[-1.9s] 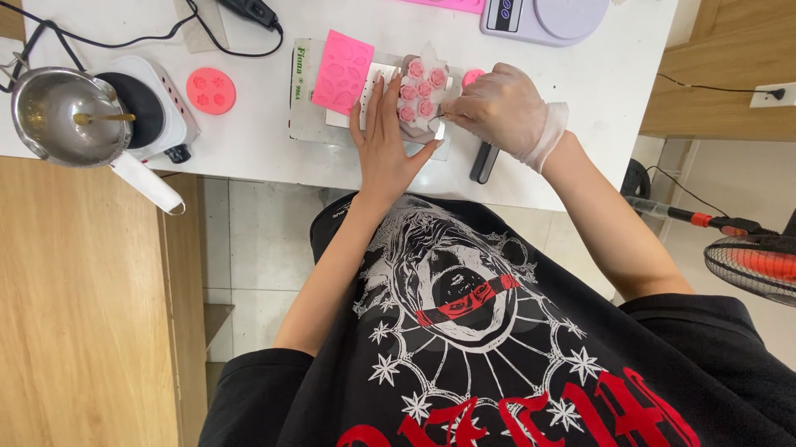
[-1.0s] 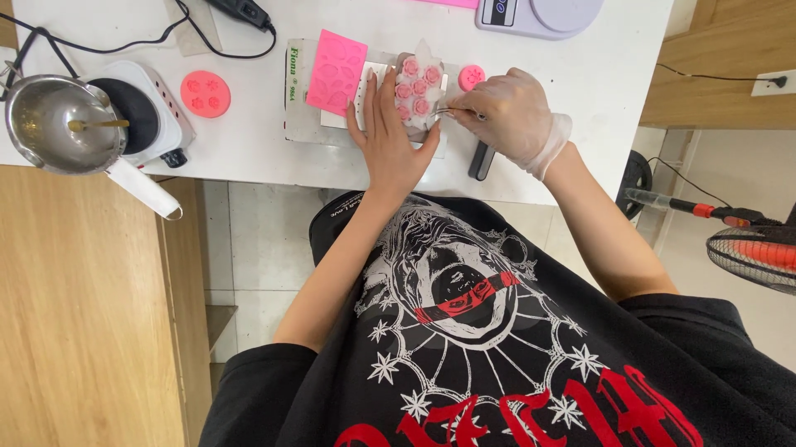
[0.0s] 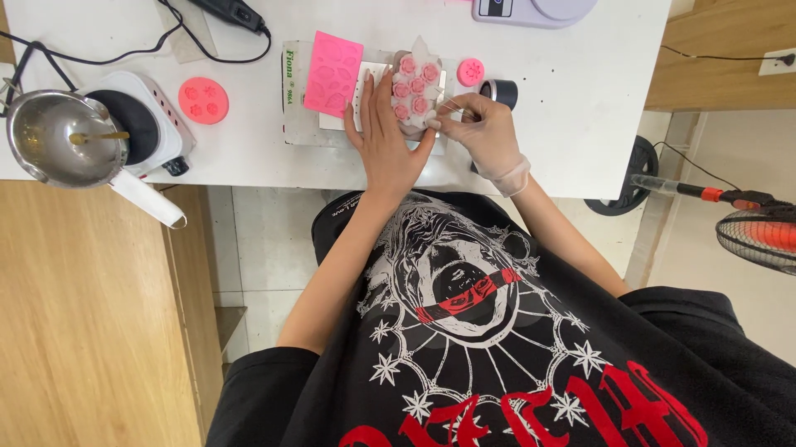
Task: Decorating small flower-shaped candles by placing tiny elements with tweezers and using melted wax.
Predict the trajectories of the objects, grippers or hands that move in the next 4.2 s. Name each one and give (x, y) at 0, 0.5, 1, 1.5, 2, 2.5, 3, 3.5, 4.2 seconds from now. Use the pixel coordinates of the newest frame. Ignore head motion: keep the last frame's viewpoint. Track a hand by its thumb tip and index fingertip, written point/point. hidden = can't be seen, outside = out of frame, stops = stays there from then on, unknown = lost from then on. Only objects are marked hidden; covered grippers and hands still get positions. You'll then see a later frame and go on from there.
metal tweezers: (453, 110) (453, 117) (481, 100) (473, 95) (494, 91) (466, 112) (478, 108) (477, 109) (460, 103)
wax block with pink roses: (414, 91) (418, 90) (421, 92) (425, 88) stops
left hand: (435, 126)/(386, 76) (436, 128)/(390, 75) (442, 127)/(392, 77) (441, 125)/(398, 76) (436, 127)/(403, 76) (440, 124)/(407, 77) (402, 95)/(378, 58) (394, 73)/(396, 63) (434, 126)/(410, 69)
right hand: (433, 127)/(441, 116) (435, 126)/(440, 117) (470, 109)/(467, 114) (462, 104)/(461, 108) (486, 93)/(483, 102) (473, 120)/(472, 114) (477, 110)/(478, 107) (475, 111)/(477, 110) (471, 111)/(472, 108)

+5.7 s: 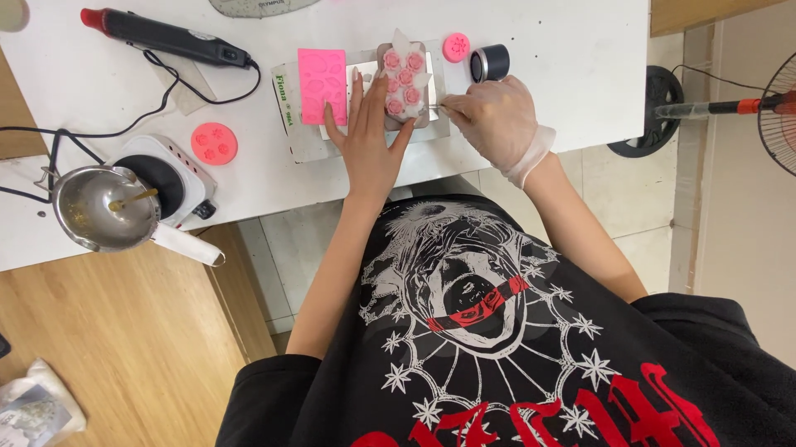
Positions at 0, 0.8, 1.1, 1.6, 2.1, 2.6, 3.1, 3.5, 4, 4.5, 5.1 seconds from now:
metal tweezers: (442, 107) (429, 112) (339, 145) (178, 205) (176, 205) (178, 215) (191, 212) (194, 214) (113, 204) (156, 204) (149, 197)
steel melting pot with white handle: (106, 210) (106, 210) (106, 210) (106, 210) (106, 210) (106, 210) (106, 210) (106, 210) (106, 210) (115, 203) (119, 194)
left hand: (415, 120)/(382, 77) (389, 135)/(350, 100) (305, 207)/(300, 201) (259, 213)/(247, 197) (250, 205)/(252, 193) (238, 212)/(236, 203) (244, 210)/(234, 203) (243, 208)/(237, 200) (208, 233)/(221, 215) (200, 223)/(215, 208) (201, 222)/(214, 208)
right hand: (448, 112)/(448, 107) (431, 117)/(428, 112) (340, 153)/(332, 144) (183, 207)/(170, 201) (184, 206)/(173, 200) (183, 216)/(171, 211) (197, 213)/(186, 209) (201, 217)/(193, 211) (117, 206)/(113, 199) (166, 206)/(152, 202) (168, 202)/(145, 196)

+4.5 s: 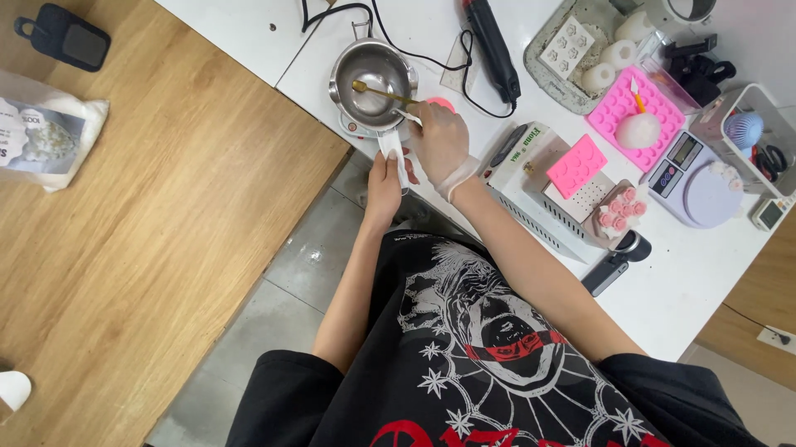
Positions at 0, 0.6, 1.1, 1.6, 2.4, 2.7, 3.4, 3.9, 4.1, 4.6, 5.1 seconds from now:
metal tweezers: (409, 117) (423, 111) (491, 149) (633, 256) (624, 251) (618, 254) (627, 272) (609, 261) (593, 247) (591, 245) (611, 249)
steel melting pot with white handle: (372, 84) (376, 82) (387, 85) (394, 87) stops
left hand: (393, 152)/(407, 152) (394, 152)/(408, 152) (396, 154)/(408, 154) (463, 125)/(448, 106) (596, 249)/(602, 196) (595, 250)/(602, 193) (600, 253)/(612, 198) (597, 256)/(611, 204) (594, 256)/(606, 206) (592, 252)/(601, 203) (590, 250)/(597, 199)
right hand: (410, 125)/(411, 114) (425, 126)/(426, 109) (491, 158)/(488, 145) (634, 261)/(630, 248) (623, 257)/(626, 247) (618, 258)/(621, 255) (625, 278)/(627, 273) (607, 266)/(606, 270) (594, 249)/(593, 260) (593, 251)/(590, 258) (611, 257)/(609, 266)

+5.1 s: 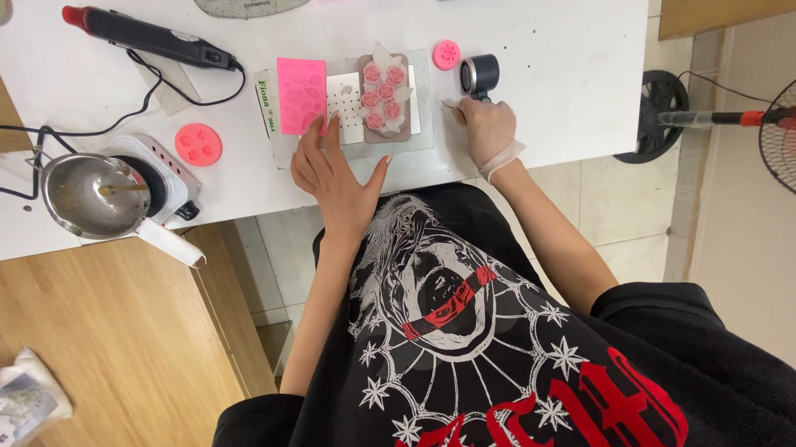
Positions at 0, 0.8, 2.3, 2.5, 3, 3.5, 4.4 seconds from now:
metal tweezers: (451, 106) (101, 216) (157, 209) (135, 222) (282, 210) (485, 141) (427, 143)
wax block with pink roses: (384, 97) (384, 97) (384, 97) (384, 97) (384, 97) (384, 97) (381, 115)
left hand: (388, 158)/(332, 118) (155, 282)/(107, 311) (165, 245)/(197, 233) (170, 244)/(203, 235) (164, 233)/(126, 229) (346, 115)/(334, 91) (398, 158)/(353, 111)
right hand: (458, 113)/(465, 123) (98, 208)/(110, 202) (175, 215)/(165, 205) (136, 232)/(142, 213) (282, 222)/(272, 208) (476, 149)/(474, 135) (427, 152)/(423, 138)

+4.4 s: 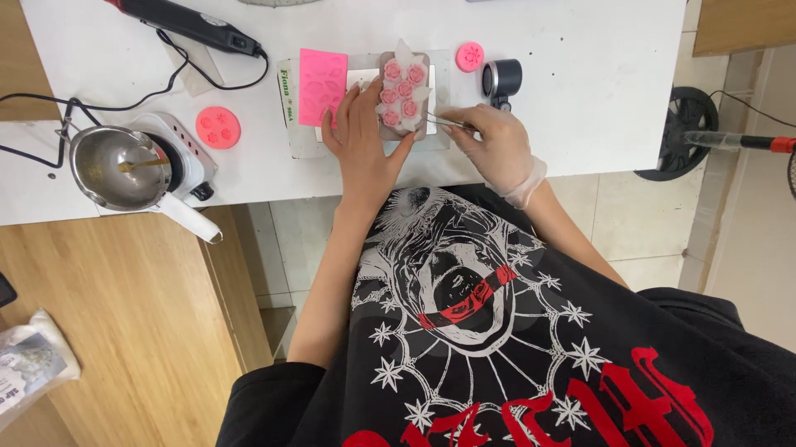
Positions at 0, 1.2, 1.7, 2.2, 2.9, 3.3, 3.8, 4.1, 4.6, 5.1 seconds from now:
metal tweezers: (448, 122) (436, 131) (442, 135) (440, 136) (439, 140) (443, 136) stops
right hand: (447, 132)/(445, 117) (432, 135)/(434, 140) (434, 132)/(442, 135) stops

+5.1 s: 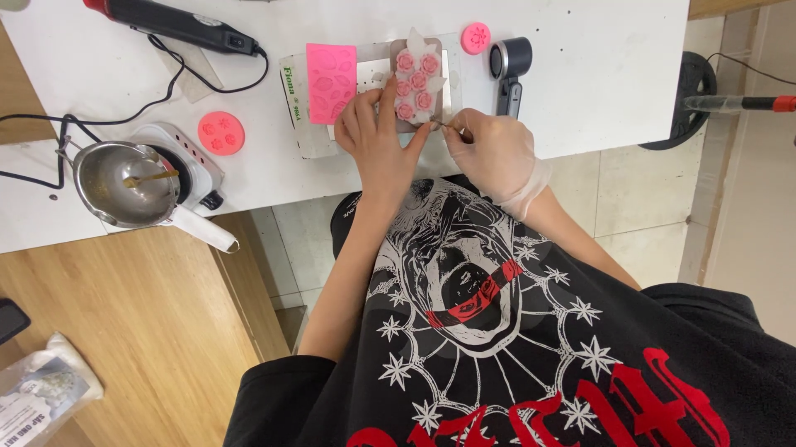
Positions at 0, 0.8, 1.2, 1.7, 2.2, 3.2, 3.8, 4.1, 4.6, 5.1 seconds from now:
metal tweezers: (451, 127) (452, 124) (454, 125) (459, 125) (460, 125) (445, 118) (143, 186) (150, 179) (160, 183) (157, 180)
wax block with pink roses: (417, 83) (417, 83) (416, 85) (417, 85) (415, 83) (407, 86) (396, 100) (400, 80) (386, 102) (387, 108)
left hand: (430, 127)/(391, 80) (430, 127)/(391, 79) (431, 128)/(391, 79) (429, 127)/(393, 82) (430, 126)/(392, 80) (427, 127)/(383, 80) (439, 108)/(432, 83) (444, 104)/(431, 68) (430, 141)/(427, 108) (174, 216)/(142, 210)
right hand: (448, 130)/(457, 134) (450, 129)/(458, 129) (451, 129)/(458, 131) (454, 127)/(462, 128) (455, 131)/(464, 132) (432, 120)/(434, 127) (137, 193)/(149, 184) (157, 185)/(166, 176) (167, 187)/(172, 176) (164, 182)/(168, 170)

